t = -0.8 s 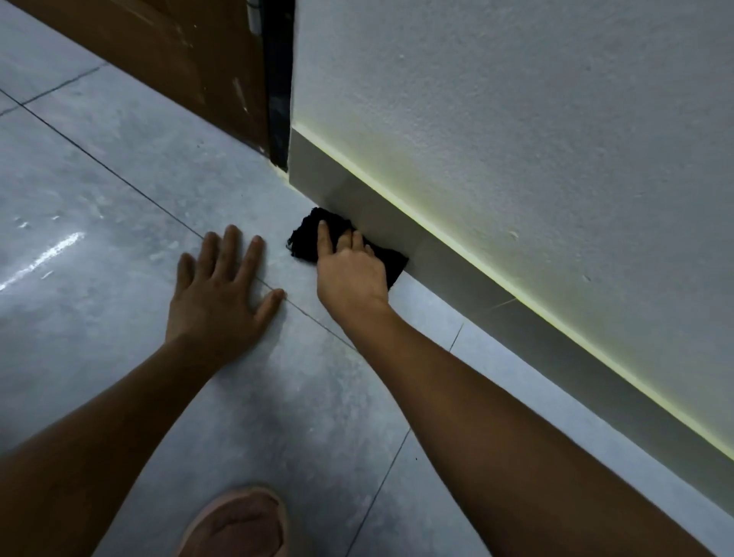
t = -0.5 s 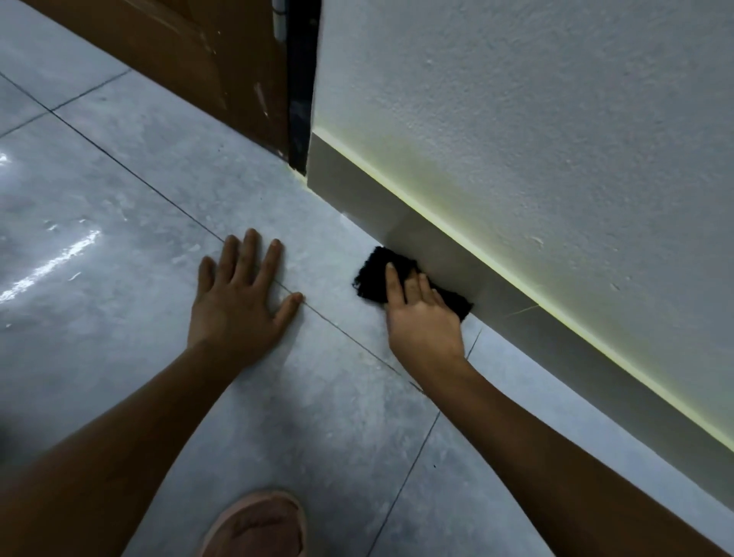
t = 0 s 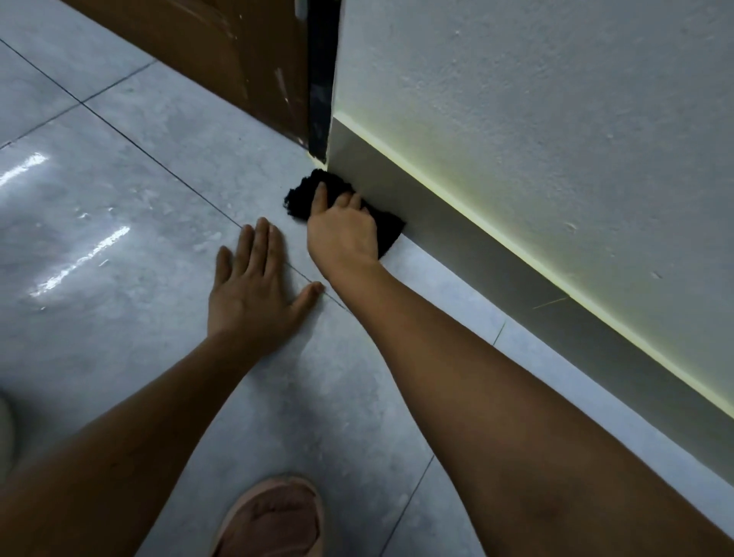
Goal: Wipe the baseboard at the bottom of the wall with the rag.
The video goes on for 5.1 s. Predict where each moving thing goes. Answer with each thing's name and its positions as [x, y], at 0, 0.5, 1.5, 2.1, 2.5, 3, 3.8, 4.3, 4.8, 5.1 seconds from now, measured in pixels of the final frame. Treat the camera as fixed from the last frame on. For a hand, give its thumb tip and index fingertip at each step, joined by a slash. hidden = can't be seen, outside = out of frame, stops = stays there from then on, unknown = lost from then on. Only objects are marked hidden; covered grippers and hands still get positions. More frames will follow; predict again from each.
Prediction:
black rag: [342, 209] [383, 239] [341, 219] [395, 260] [541, 402] [583, 420] [611, 447] [679, 445] hidden hidden
left hand: [319, 280]/[271, 220] [309, 281]/[257, 219] [315, 289]/[258, 222] [328, 292]/[304, 239] [426, 360]/[417, 302] [475, 385]/[469, 324] [524, 410]/[518, 350] [589, 415]/[555, 366] unknown
right hand: [327, 218]/[332, 178] [370, 255]/[370, 208] [333, 237]/[293, 201] [387, 280]/[351, 239] [548, 456]/[495, 385] [550, 432]/[546, 383] [590, 461]/[581, 409] [688, 479]/[692, 427] unknown

